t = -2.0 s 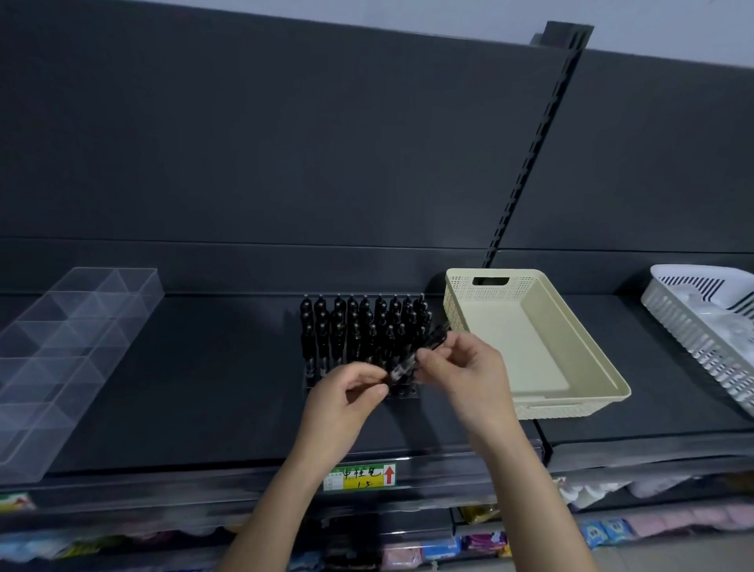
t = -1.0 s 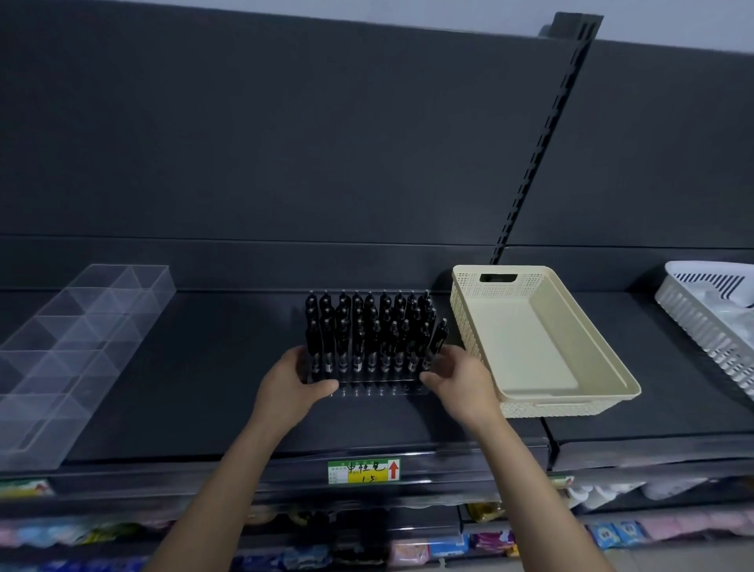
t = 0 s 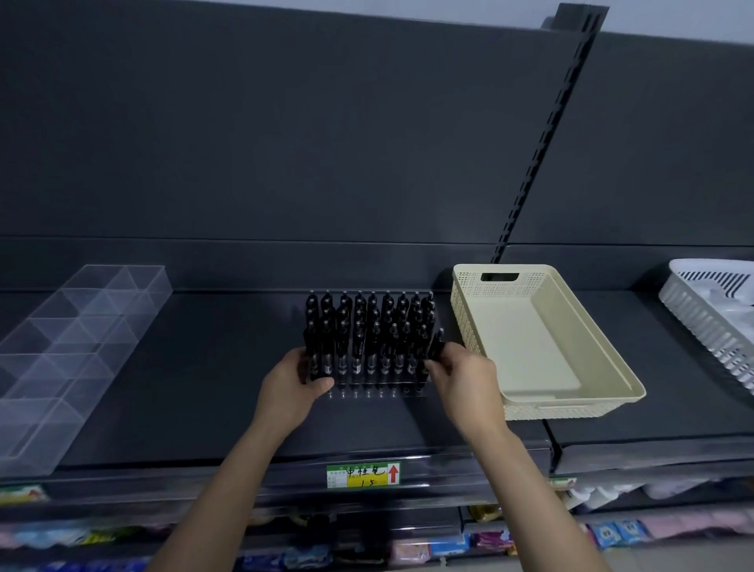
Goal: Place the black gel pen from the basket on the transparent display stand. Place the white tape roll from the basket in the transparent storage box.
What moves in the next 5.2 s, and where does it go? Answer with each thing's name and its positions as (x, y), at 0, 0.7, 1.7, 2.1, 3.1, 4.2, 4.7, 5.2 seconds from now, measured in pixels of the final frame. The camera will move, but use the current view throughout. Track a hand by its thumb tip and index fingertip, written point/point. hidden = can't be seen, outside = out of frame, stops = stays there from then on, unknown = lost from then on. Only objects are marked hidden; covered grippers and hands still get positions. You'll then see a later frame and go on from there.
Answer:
cream plastic basket: (541, 341) (541, 341) (544, 344) (542, 340) outside outside outside (661, 330)
left hand: (329, 378)/(315, 351) (331, 380)/(315, 352) (508, 333)/(494, 312) (489, 332)/(486, 317) (715, 309)/(748, 290) outside (717, 285)/(722, 271) (613, 330)/(612, 318)
right hand: (432, 358)/(446, 372) (424, 386)/(425, 376) (611, 350)/(601, 336) (597, 337)/(581, 332) outside outside outside outside

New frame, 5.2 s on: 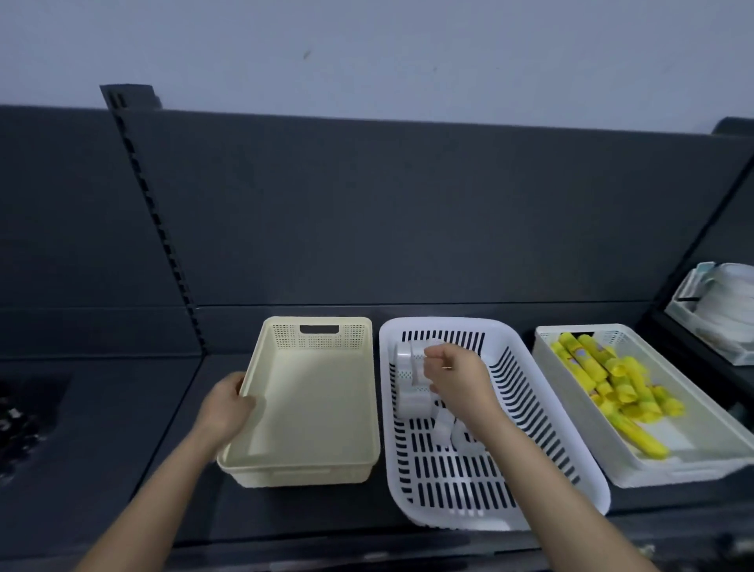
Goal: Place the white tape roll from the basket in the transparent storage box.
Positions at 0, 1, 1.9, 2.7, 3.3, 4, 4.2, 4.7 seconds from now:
white slotted basket: (477, 422) (483, 420) (472, 416) outside hidden hidden hidden outside
left hand: (246, 403)/(260, 388) (388, 409)/(394, 386) (345, 431)/(348, 397) unknown
right hand: (436, 363)/(428, 375) (547, 412)/(539, 407) (536, 362)/(520, 357) outside outside outside outside outside

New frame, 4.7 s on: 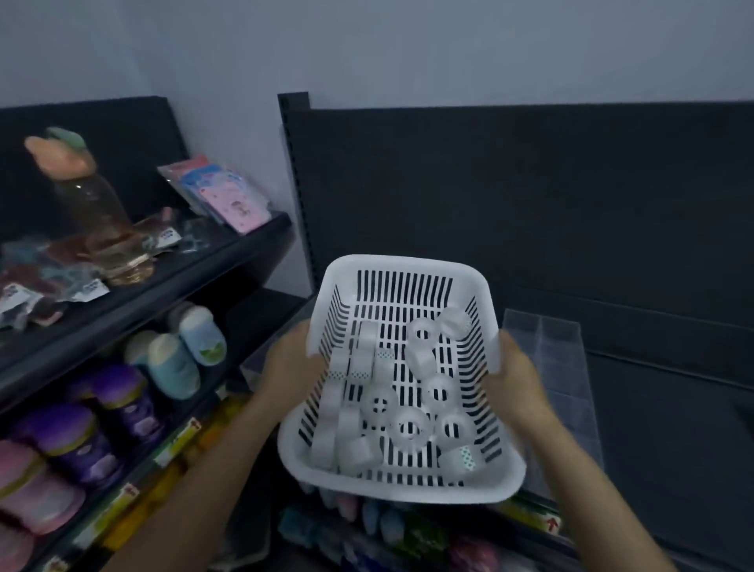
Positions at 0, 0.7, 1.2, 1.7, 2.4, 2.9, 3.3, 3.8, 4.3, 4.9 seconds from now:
white slotted basket: (401, 380) (425, 359) (425, 370) stops
pair of white tape rolls: hidden (378, 329) (378, 329) (378, 329) (393, 337) (395, 336) (381, 297) (365, 284) (347, 282) (340, 285)
pair of white tape rolls: hidden hidden hidden hidden (447, 360) (443, 358) (437, 357) (410, 367) (401, 361) (409, 353)
left hand: (326, 343)/(335, 337) (372, 318)/(366, 313) (369, 329)/(366, 332) (400, 331)/(404, 314) (398, 360)/(406, 338) (399, 355)/(407, 346) (388, 321)/(405, 301) (375, 307)/(387, 283) (357, 303)/(367, 280) (346, 306)/(357, 282)
right hand: (473, 361)/(474, 343) (505, 356)/(502, 350) (514, 362)/(506, 356) (452, 343)/(455, 328) (436, 356)/(444, 331) (428, 359)/(431, 333) (436, 355)/(430, 334) (402, 356)/(400, 338) (390, 350)/(388, 341) (386, 340)/(401, 320)

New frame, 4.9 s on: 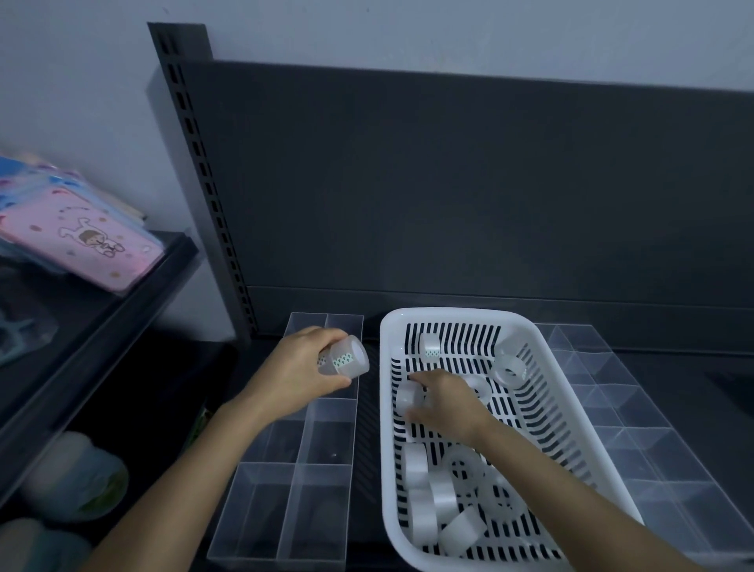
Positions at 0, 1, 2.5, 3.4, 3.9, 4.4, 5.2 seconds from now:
pair of white tape rolls: (343, 359) (311, 314) (303, 335) stops
pair of white tape rolls: (411, 399) (418, 396) (346, 330) (336, 336) stops
pair of white tape rolls: hidden hidden hidden (428, 361) (431, 368) (441, 365) (435, 409)
pair of white tape rolls: hidden hidden hidden hidden (470, 390) (479, 400) (489, 410)
left hand: (349, 380)/(354, 341) (313, 328)/(321, 298) (292, 335)/(297, 310) (385, 338)/(392, 319) (412, 345)/(433, 336) (446, 348)/(432, 345) (445, 404)/(463, 375)
right hand: (405, 407)/(408, 368) (403, 403)/(415, 384) (326, 337)/(340, 312) (447, 341)/(445, 337) (476, 383)/(486, 394) (482, 404)/(474, 399) (487, 408)/(488, 377)

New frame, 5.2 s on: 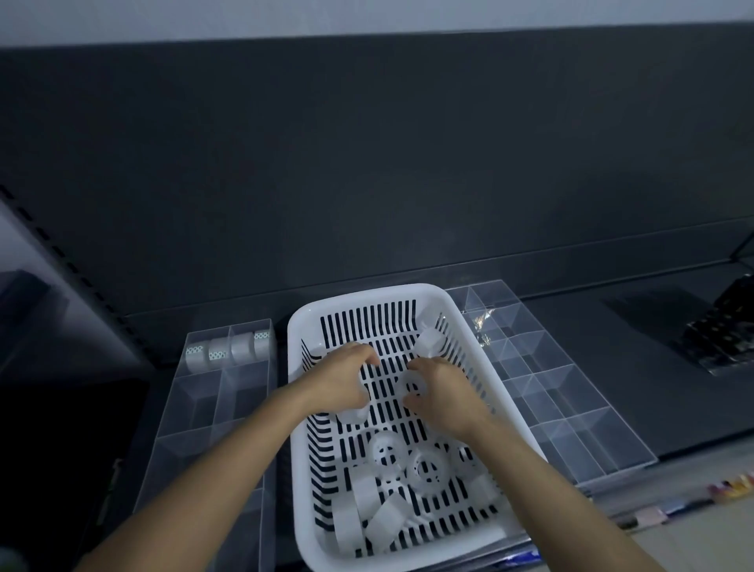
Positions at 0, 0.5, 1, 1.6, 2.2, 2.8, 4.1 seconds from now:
pair of white tape rolls: (355, 401) (357, 420) (359, 415) (351, 399) (334, 381) (293, 370) (196, 399)
pair of white tape rolls: (410, 388) (407, 392) (406, 391) (391, 437) (374, 441) (367, 413) (234, 384)
left hand: (365, 394)/(380, 360) (347, 450)/(359, 390) (358, 431)/(376, 391) (346, 409)/(351, 383) (335, 392)/(346, 345) (308, 382)/(295, 346) (209, 414)/(210, 368)
right hand: (406, 388)/(406, 355) (404, 394)/(400, 376) (403, 393)/(399, 375) (389, 448)/(362, 409) (379, 445)/(364, 436) (370, 416)/(364, 402) (220, 403)/(229, 368)

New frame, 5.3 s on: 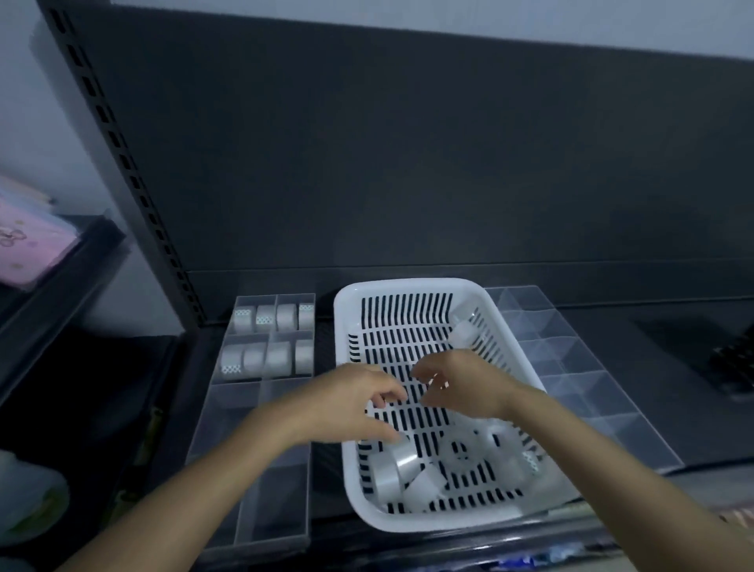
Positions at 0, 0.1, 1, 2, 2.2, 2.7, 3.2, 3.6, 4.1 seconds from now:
pair of white tape rolls: (395, 468) (395, 468) (408, 412) (410, 395) (405, 394) (412, 400) (420, 378) (405, 348) (258, 362)
pair of white tape rolls: hidden hidden (449, 404) (459, 391) (452, 383) (440, 396) (449, 368) (444, 346) (309, 358)
left hand: (404, 432)/(413, 392) (406, 456)/(425, 415) (416, 388)/(411, 389) (412, 406)/(422, 376) (397, 394)/(401, 379) (409, 410)/(411, 381) (427, 391)/(423, 363) (412, 363)/(408, 336) (269, 386)/(270, 341)
right hand: (419, 394)/(407, 374) (433, 417)/(417, 391) (450, 410)/(441, 393) (489, 378)/(471, 376) (473, 378)/(456, 362) (448, 402)/(441, 384) (447, 376)/(444, 351) (434, 357)/(441, 332) (301, 375)/(299, 338)

